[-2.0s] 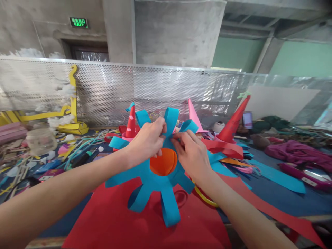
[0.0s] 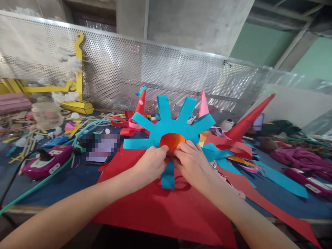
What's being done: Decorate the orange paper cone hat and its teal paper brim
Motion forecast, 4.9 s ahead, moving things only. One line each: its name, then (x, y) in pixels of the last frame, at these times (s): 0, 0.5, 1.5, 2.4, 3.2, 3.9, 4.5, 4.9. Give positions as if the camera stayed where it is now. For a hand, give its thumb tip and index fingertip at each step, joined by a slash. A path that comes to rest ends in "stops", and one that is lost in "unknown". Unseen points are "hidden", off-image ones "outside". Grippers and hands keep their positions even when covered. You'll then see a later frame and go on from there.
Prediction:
orange paper cone hat with teal looped brim: (172, 143) (173, 144) (176, 145) (176, 147) (176, 147) (170, 156) stops
left hand: (164, 158)/(169, 161) (165, 161)/(170, 161) (166, 161)/(170, 161) (167, 196)/(160, 211) (200, 197)/(191, 180) (179, 202)/(176, 195) (165, 212)/(172, 207) (152, 180)/(152, 182)
right hand: (174, 155)/(176, 161) (178, 153)/(176, 157) (178, 156)/(176, 160) outside (204, 187)/(197, 180) unknown

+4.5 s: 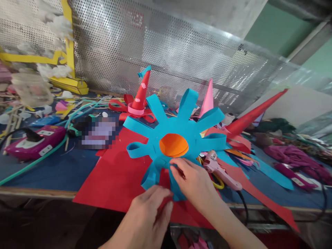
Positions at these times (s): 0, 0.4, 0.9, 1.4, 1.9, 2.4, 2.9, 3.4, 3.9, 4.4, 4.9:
orange paper cone hat with teal looped brim: (174, 145) (174, 145) (181, 135) (185, 135) (192, 137) (194, 136) (194, 136) (193, 134) (195, 136) (198, 144) (208, 146)
left hand: (167, 200)/(174, 195) (155, 168)/(155, 170) (161, 170)/(159, 166) (180, 162)/(174, 156) (189, 165)/(183, 163) (193, 165)/(186, 156) (192, 164)/(188, 157) (191, 161)/(187, 158) (192, 164)/(188, 160) (185, 166)/(179, 174) (205, 176)/(198, 172)
right hand: (176, 166)/(172, 166) (186, 175)/(184, 175) (195, 162)/(199, 161) (201, 167)/(200, 165) (193, 164)/(190, 168) (185, 152)/(184, 153) (189, 149)/(187, 155) (189, 164)/(189, 167) (204, 160)/(197, 165) (185, 168)/(192, 178) (199, 174)/(203, 187)

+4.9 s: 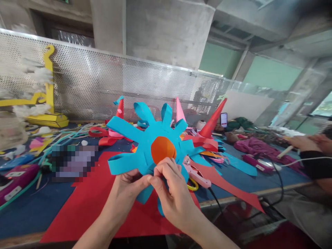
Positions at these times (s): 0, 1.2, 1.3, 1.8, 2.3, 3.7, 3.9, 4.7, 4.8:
orange paper cone hat with teal looped brim: (163, 151) (148, 150) (147, 148) (143, 142) (137, 150) (128, 143) (130, 144) (140, 136) (142, 134)
pink hot glue gun: (195, 174) (195, 174) (195, 174) (195, 174) (195, 174) (181, 162) (179, 160) stops
left hand: (156, 174)/(155, 173) (133, 167)/(131, 173) (128, 163)/(128, 166) (119, 153)/(110, 154) (121, 139)/(120, 134) (141, 165)/(133, 170) (141, 169)/(134, 170) (141, 158)/(130, 159) (138, 158)/(128, 164)
right hand: (155, 175)/(158, 184) (175, 148)/(171, 146) (173, 152)/(167, 147) (171, 155)/(170, 152) (151, 183)/(150, 180) unknown

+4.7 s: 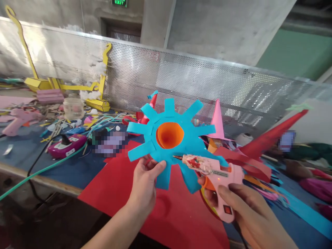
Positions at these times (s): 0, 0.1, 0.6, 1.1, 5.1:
orange paper cone hat with teal looped brim: (170, 136) (173, 135) (177, 137) (176, 139) (176, 142)
left hand: (167, 159)/(155, 156) (165, 159)/(152, 160) (166, 163)/(151, 167) (170, 164)/(156, 154) (170, 165)/(159, 151)
right hand: (217, 184)/(211, 192) (222, 186)/(213, 195) (219, 186)/(220, 206) (214, 188)/(213, 212) unknown

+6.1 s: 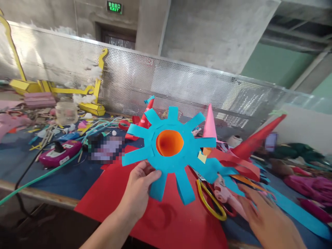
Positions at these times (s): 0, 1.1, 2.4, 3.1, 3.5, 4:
orange paper cone hat with teal looped brim: (170, 143) (174, 149) (171, 150) (171, 153) (172, 157) (171, 158)
left hand: (164, 168)/(161, 160) (171, 170)/(167, 165) (174, 175)/(170, 163) (171, 177)/(170, 170) (172, 181)/(167, 170) (171, 181)/(168, 169)

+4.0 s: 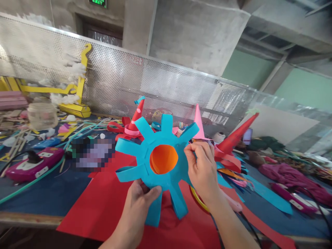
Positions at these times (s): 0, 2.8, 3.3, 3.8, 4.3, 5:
orange paper cone hat with teal looped brim: (164, 159) (160, 173) (164, 169) (159, 173) (158, 173) (152, 175)
right hand: (187, 149)/(184, 153) (185, 164)/(192, 166) (182, 160)/(186, 163) (177, 161)/(181, 164) (177, 160)/(182, 165) (186, 161)/(184, 163)

